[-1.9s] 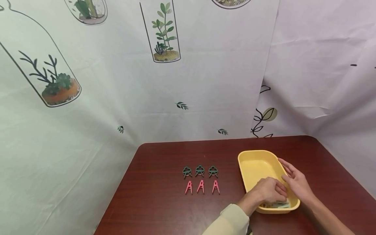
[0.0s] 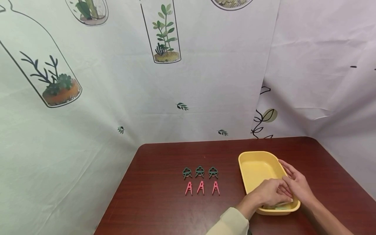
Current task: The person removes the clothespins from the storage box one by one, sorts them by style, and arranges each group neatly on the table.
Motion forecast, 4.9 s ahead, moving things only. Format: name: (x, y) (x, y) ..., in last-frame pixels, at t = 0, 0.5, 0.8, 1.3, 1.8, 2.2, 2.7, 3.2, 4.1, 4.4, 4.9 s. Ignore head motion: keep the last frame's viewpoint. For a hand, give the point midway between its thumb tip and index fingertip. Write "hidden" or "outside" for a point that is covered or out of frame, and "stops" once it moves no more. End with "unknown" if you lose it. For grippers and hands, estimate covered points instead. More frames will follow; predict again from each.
white clothespin: hidden hidden hidden (268, 171) (264, 169) (250, 167) (229, 172) (209, 184) (188, 206) stops
left hand: (293, 201) (282, 187) (280, 176) (276, 164) (264, 159) (247, 156) (226, 163) (206, 176) (186, 195) (184, 197) (185, 198)

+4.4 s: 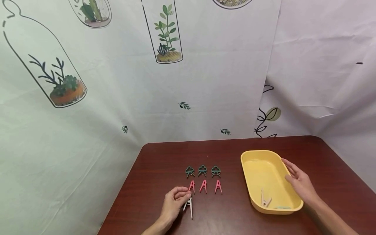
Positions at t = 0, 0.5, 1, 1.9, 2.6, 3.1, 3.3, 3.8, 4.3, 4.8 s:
left hand: (187, 195) (187, 197) (187, 197) (186, 203) (181, 184) (188, 169) (194, 164) (218, 156) (244, 159) (264, 172)

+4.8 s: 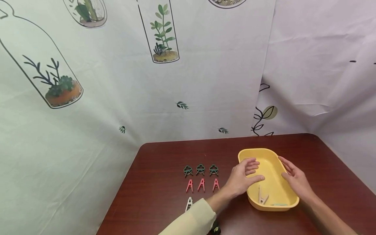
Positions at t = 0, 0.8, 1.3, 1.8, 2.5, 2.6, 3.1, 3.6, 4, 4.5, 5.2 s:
mint green clothespin: (279, 205) (279, 205) (279, 205) (281, 204) (284, 201) (284, 201) (286, 196) (287, 193) (286, 190) (285, 186) (275, 178)
left hand: (261, 170) (275, 195) (279, 201) (280, 205) (283, 202) (283, 201) (285, 194) (286, 190) (284, 186) (280, 181) (272, 177)

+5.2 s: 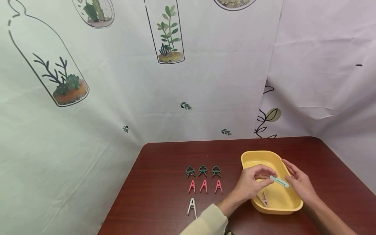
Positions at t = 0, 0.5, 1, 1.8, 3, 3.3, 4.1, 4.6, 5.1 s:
mint green clothespin: (279, 181) (266, 176) (251, 171) (225, 172) (207, 191) (206, 198) (205, 209) stops
left hand: (275, 179) (263, 174) (246, 170) (220, 170) (201, 193) (199, 200) (199, 208) (200, 202) (209, 202)

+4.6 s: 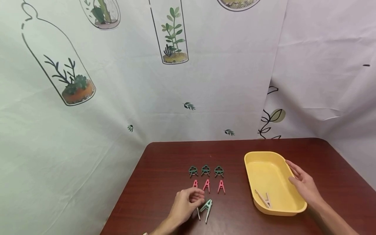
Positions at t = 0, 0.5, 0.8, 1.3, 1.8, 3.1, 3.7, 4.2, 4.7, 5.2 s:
left hand: (203, 201) (211, 201) (211, 205) (210, 205) (210, 201) (238, 164) (260, 173) (268, 181) (272, 189) (272, 200)

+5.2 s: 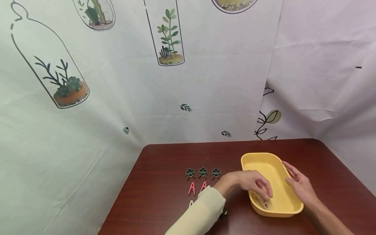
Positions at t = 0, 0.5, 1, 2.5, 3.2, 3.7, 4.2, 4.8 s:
pale pink clothespin: (264, 202) (277, 200) (277, 198) (278, 202) (284, 199) (288, 198) (288, 193) (283, 189)
left hand: (269, 201) (280, 205) (280, 199) (285, 205) (289, 205) (290, 201) (290, 195) (287, 186)

